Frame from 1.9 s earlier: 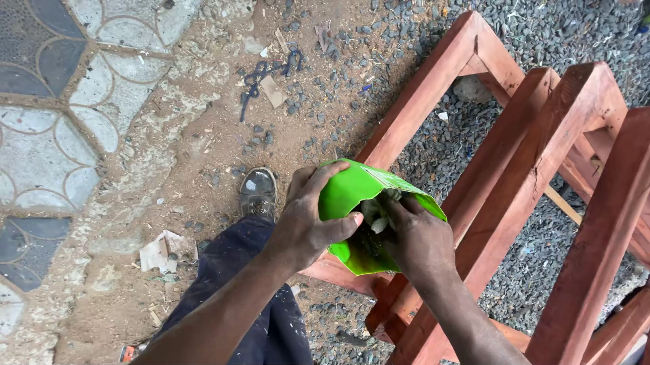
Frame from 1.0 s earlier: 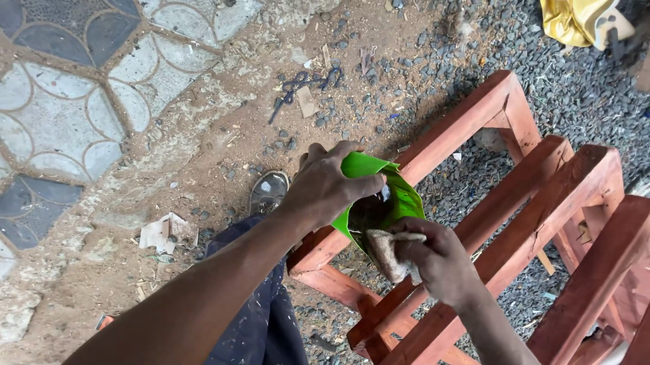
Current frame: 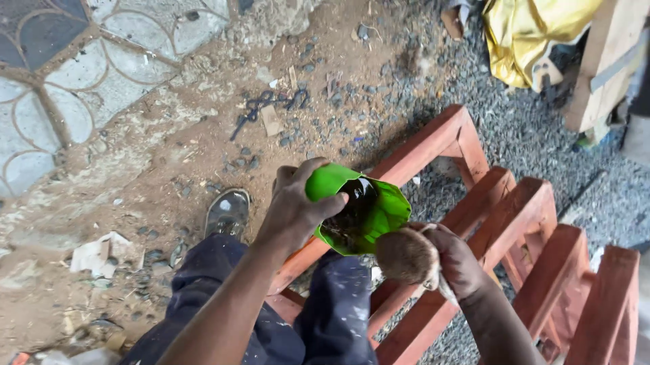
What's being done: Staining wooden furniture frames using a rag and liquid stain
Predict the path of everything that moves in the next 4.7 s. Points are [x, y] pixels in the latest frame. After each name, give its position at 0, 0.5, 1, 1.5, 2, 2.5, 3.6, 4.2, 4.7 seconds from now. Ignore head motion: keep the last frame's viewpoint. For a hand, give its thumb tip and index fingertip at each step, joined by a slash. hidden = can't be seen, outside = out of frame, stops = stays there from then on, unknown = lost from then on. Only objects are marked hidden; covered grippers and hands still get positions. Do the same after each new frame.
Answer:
green cut-open plastic container: [357, 209] [344, 182] [340, 192] [330, 190] [328, 196] [320, 195] [316, 193] [309, 187] [310, 187]
stained wadded rag: [408, 258] [402, 186] [352, 183] [366, 198] [358, 227] [377, 220] [355, 212] [388, 213] [362, 213]
left hand: [346, 203]/[327, 162] [326, 202]/[300, 168] [328, 201]/[307, 171] [325, 200]/[304, 170] [314, 196]/[298, 174] [312, 197]/[291, 172] [304, 196]/[289, 171] [294, 192]/[276, 167] [296, 191]/[281, 165]
right hand: [416, 245]/[398, 232] [407, 188]/[398, 178] [365, 199]/[354, 179] [372, 188]/[360, 180] [369, 225]/[352, 213] [379, 201]/[367, 204] [365, 224]/[354, 200] [401, 207]/[384, 203] [371, 220]/[363, 204]

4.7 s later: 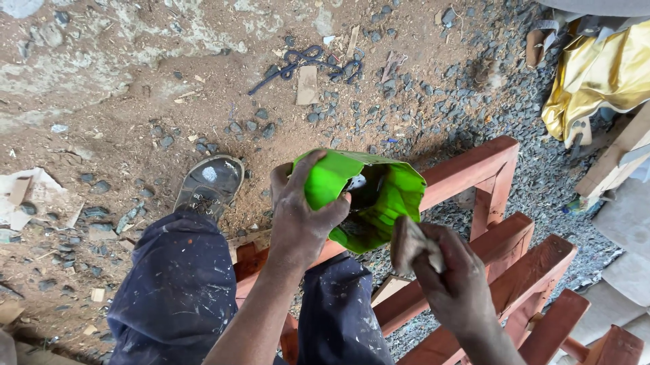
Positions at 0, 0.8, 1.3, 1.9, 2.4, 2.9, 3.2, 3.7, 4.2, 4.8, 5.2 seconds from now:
green cut-open plastic container: [364, 198] [369, 199] [370, 201] [366, 198] [364, 197] [359, 172] [348, 156] [353, 144] [346, 138] [384, 160] [395, 165]
stained wadded rag: [410, 246] [375, 211] [416, 235] [408, 269] [387, 261] [440, 219] [420, 177] [409, 171] hidden hidden hidden
left hand: [345, 199]/[326, 154] [364, 204]/[342, 152] [360, 205]/[339, 154] [363, 203]/[338, 154] [364, 206]/[338, 154] [340, 183]/[311, 134] [321, 175]/[288, 125] [323, 159]/[289, 119] [316, 157]/[284, 117] [360, 172]/[327, 138] [374, 177]/[343, 144]
right hand: [422, 258]/[414, 235] [375, 215]/[381, 204] [418, 226]/[404, 217] [410, 252]/[386, 250] [386, 251]/[379, 243] [448, 208]/[431, 202] [417, 176]/[419, 170] [403, 172]/[403, 174] [298, 244]/[305, 251] [462, 149]/[467, 148] [424, 162]/[434, 165]

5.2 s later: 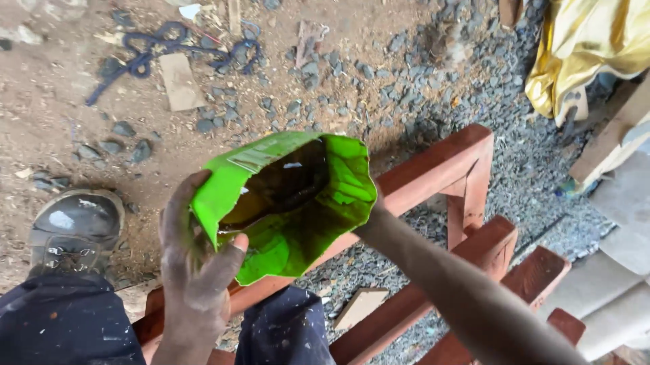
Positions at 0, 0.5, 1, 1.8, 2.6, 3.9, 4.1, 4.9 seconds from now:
green cut-open plastic container: [286, 204] [290, 199] [283, 192] [205, 215] [222, 250] [217, 260] [223, 258] [226, 207]
stained wadded rag: hidden [441, 153] [478, 126] [284, 287] [284, 196] [347, 288] [315, 283] [390, 191]
left hand: [240, 235]/[204, 178] [237, 231]/[205, 170] [229, 230]/[195, 165] [139, 263]/[108, 180] [188, 272]/[167, 183] [197, 277]/[168, 188] [209, 281]/[182, 190] [189, 231]/[152, 166]
right hand: [376, 165]/[390, 167] [433, 144]/[446, 141] [495, 123]/[476, 126] [282, 303]/[284, 273] [305, 229]/[291, 196] [344, 254]/[319, 257] [320, 272]/[303, 261] [399, 180]/[394, 186]

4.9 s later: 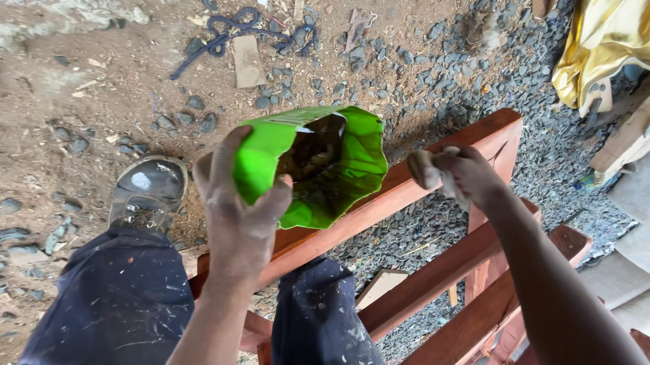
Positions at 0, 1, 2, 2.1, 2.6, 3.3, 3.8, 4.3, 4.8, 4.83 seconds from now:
green cut-open plastic container: [311, 165] [324, 155] [301, 156] [296, 162] [167, 189] [104, 199] [118, 235] [149, 317] outside outside
stained wadded rag: [427, 170] [509, 102] [458, 135] [400, 157] [351, 197] [287, 250] [197, 298] [270, 324] [308, 251] [309, 254]
left hand: [286, 181]/[249, 130] [290, 174]/[254, 128] [248, 183]/[214, 132] [234, 193]/[202, 139] [62, 226]/[64, 152] [3, 224]/[11, 131] [4, 267]/[17, 157] outside/[88, 189] unknown
right hand: [436, 160]/[430, 166] [511, 98]/[524, 92] [462, 123]/[468, 119] [408, 157]/[415, 149] [224, 240]/[243, 234] [195, 263]/[207, 262] [193, 306]/[212, 294] outside/[276, 284] [311, 298]/[328, 256] [313, 295]/[329, 254]

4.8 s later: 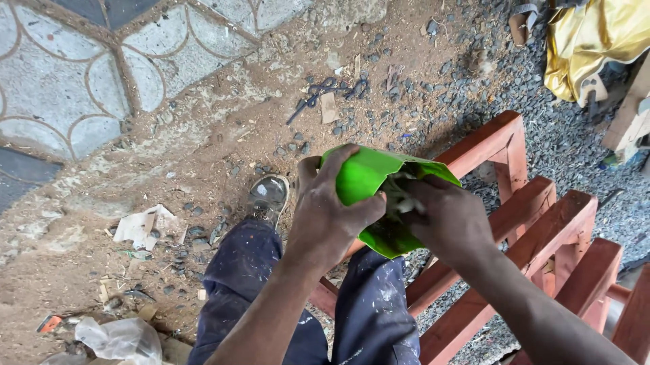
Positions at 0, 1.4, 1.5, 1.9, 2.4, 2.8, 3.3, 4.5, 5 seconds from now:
green cut-open plastic container: [384, 198] [462, 215] [466, 217] [488, 233] [469, 232] [446, 211] [462, 203] [458, 188] [461, 188]
stained wadded rag: [399, 198] [508, 275] [487, 267] [515, 300] [494, 261] [500, 238] [516, 198] hidden [510, 195]
left hand: [383, 198]/[355, 144] [474, 198]/[443, 168] [479, 223]/[443, 177] [498, 216]/[452, 177] [467, 233]/[438, 191] [433, 221]/[411, 186] [449, 218]/[434, 182] [441, 194]/[430, 163] [446, 194]/[435, 164]
right hand: [405, 217]/[409, 197] [506, 259]/[497, 258] [491, 261]/[476, 248] [518, 294]/[507, 293] [502, 250]/[486, 239] [510, 215]/[502, 237] [523, 192]/[524, 199] [487, 225]/[494, 223] [512, 194]/[509, 191]

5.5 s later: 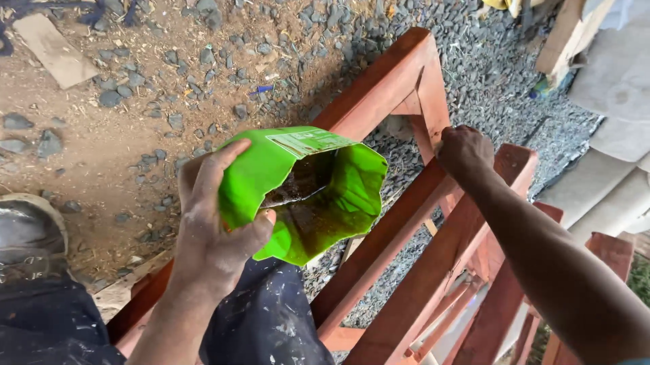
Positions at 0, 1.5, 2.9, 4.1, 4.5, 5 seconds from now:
green cut-open plastic container: [303, 192] [304, 221] hidden hidden outside outside
stained wadded rag: [441, 149] [428, 183] outside outside outside outside
left hand: [269, 219]/[245, 147] [273, 244]/[253, 166] unknown
right hand: [445, 141]/[447, 147] [435, 169]/[435, 180] outside outside outside outside/[301, 359]

